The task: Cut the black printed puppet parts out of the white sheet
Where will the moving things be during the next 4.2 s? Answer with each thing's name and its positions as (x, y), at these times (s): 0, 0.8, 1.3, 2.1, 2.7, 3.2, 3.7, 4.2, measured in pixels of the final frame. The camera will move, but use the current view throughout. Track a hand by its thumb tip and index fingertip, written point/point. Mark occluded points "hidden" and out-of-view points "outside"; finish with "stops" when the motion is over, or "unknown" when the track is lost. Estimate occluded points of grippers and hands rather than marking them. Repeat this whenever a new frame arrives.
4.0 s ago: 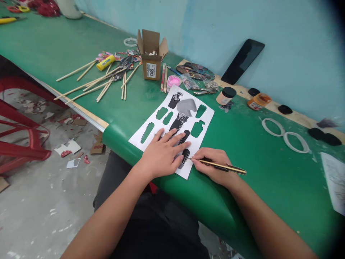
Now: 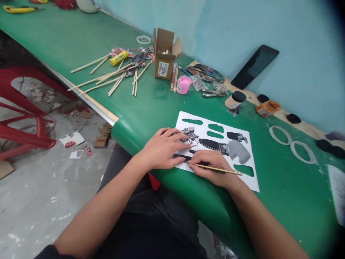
white sheet printed with black puppet parts: (213, 149) (214, 148) (214, 149) (214, 149) (213, 150) (196, 137) (184, 134) (184, 132)
slim yellow and black craft knife: (217, 168) (221, 168) (218, 167) (219, 169) (220, 170) (230, 167) (229, 169) (232, 169)
right hand: (191, 165)/(190, 169) (195, 164)/(196, 168) (192, 163)/(192, 167) (194, 165)/(191, 168) (194, 166)/(194, 169) (200, 158)/(201, 161) (202, 160)/(202, 163) (202, 161)/(205, 166)

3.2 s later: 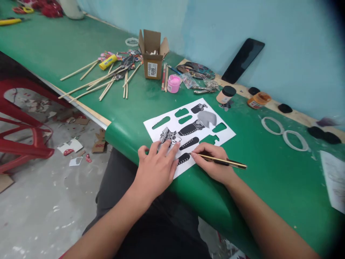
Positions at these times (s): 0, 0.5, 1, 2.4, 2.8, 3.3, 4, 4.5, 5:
white sheet printed with black puppet parts: (188, 134) (177, 132) (176, 131) (176, 131) (176, 131) (176, 131) (177, 131) (209, 141) (206, 144)
slim yellow and black craft knife: (222, 160) (220, 163) (224, 163) (223, 164) (223, 163) (222, 163) (226, 160) (226, 171) (215, 162)
left hand: (176, 159)/(179, 144) (181, 157)/(187, 146) (184, 157)/(189, 146) (184, 157)/(190, 146) (184, 157)/(189, 146) (185, 157)/(189, 146) (184, 158)/(189, 146) (176, 150)/(183, 150) (182, 158)/(186, 151)
right hand: (193, 154)/(194, 158) (194, 156)/(195, 160) (195, 158)/(198, 162) (197, 158)/(200, 164) (195, 158)/(198, 162) (195, 159)/(198, 162) (197, 155)/(200, 158) (197, 161)/(198, 164) (189, 161)/(190, 164)

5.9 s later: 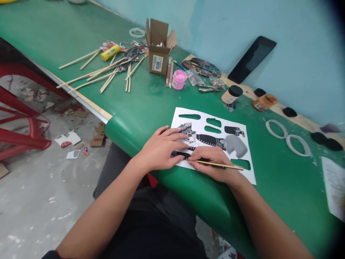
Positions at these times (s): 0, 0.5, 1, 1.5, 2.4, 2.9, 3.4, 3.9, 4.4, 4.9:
white sheet printed with black puppet parts: (211, 144) (211, 144) (211, 144) (211, 144) (211, 144) (205, 139) (187, 129) stops
slim yellow and black craft knife: (218, 164) (226, 164) (219, 164) (218, 164) (219, 166) (233, 165) (228, 163) (225, 165) stops
right hand: (191, 161)/(189, 166) (195, 159)/(198, 162) (191, 161)/(190, 164) (191, 161)/(189, 164) (193, 162)/(192, 166) (202, 153)/(203, 156) (199, 157)/(201, 160) (197, 157)/(201, 162) (197, 157)/(201, 163) (197, 160)/(203, 165)

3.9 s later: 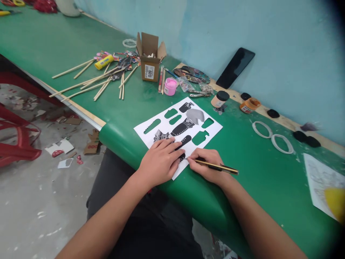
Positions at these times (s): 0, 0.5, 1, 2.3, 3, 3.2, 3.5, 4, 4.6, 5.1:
white sheet printed with black puppet parts: (179, 134) (179, 134) (178, 134) (190, 137) (203, 148) stops
slim yellow and black craft knife: (215, 165) (214, 166) (214, 168) (218, 170) (209, 164) stops
right hand: (189, 160)/(193, 164) (189, 160)/(193, 165) (189, 162)/(194, 167) (194, 155)/(194, 158) (184, 163)/(185, 166) stops

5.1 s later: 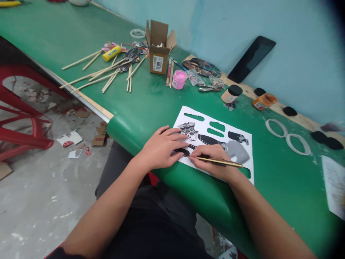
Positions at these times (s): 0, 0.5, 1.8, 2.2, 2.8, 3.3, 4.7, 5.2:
white sheet printed with black puppet parts: (212, 145) (212, 145) (221, 169) (221, 170) (219, 171) (232, 170) stops
slim yellow and black craft knife: (217, 160) (219, 159) (217, 158) (218, 159) (196, 157) (216, 158) (226, 160) (236, 156)
small black paper puppet part: hidden hidden hidden hidden (180, 144) (193, 140) (199, 145) (209, 138)
left hand: (183, 153)/(190, 147) (183, 154)/(190, 147) (183, 150)/(187, 144) (183, 151)/(187, 144) (173, 145)/(172, 130) (198, 140)/(183, 120) (195, 142)/(191, 130) (192, 139)/(186, 126)
right hand: (192, 158)/(191, 162) (193, 159)/(192, 162) (190, 156)/(190, 158) (191, 157)/(192, 161) (184, 151)/(181, 138) (199, 145)/(201, 136) (204, 146)/(219, 148) (214, 140)/(227, 143)

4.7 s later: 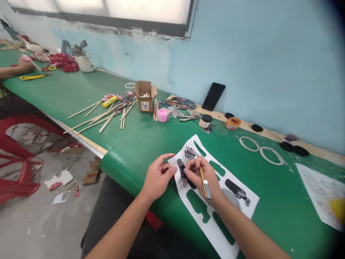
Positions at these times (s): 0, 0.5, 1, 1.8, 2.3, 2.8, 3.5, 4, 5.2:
white sheet printed with black puppet parts: (212, 190) (213, 190) (222, 187) (216, 172) stops
slim yellow and black craft knife: (204, 180) (211, 175) (221, 166) (227, 158) (227, 157) (224, 159) (227, 159) (226, 160) (223, 159)
small black paper puppet part: (182, 169) (189, 161) (201, 152) (212, 146) (212, 146) (212, 148) (212, 147) (212, 146) (210, 148)
left hand: (177, 166)/(174, 157) (174, 164)/(169, 153) (184, 149)/(187, 142) (213, 143)/(210, 149) (211, 144)/(208, 150) (209, 146)/(208, 151) (209, 143)/(207, 147) (205, 140)/(205, 141) (206, 146)/(205, 150)
right hand: (185, 170)/(197, 170) (192, 163)/(203, 164) (204, 153)/(214, 156) (217, 143)/(224, 150) (216, 143)/(224, 150) (212, 146)/(221, 152) stops

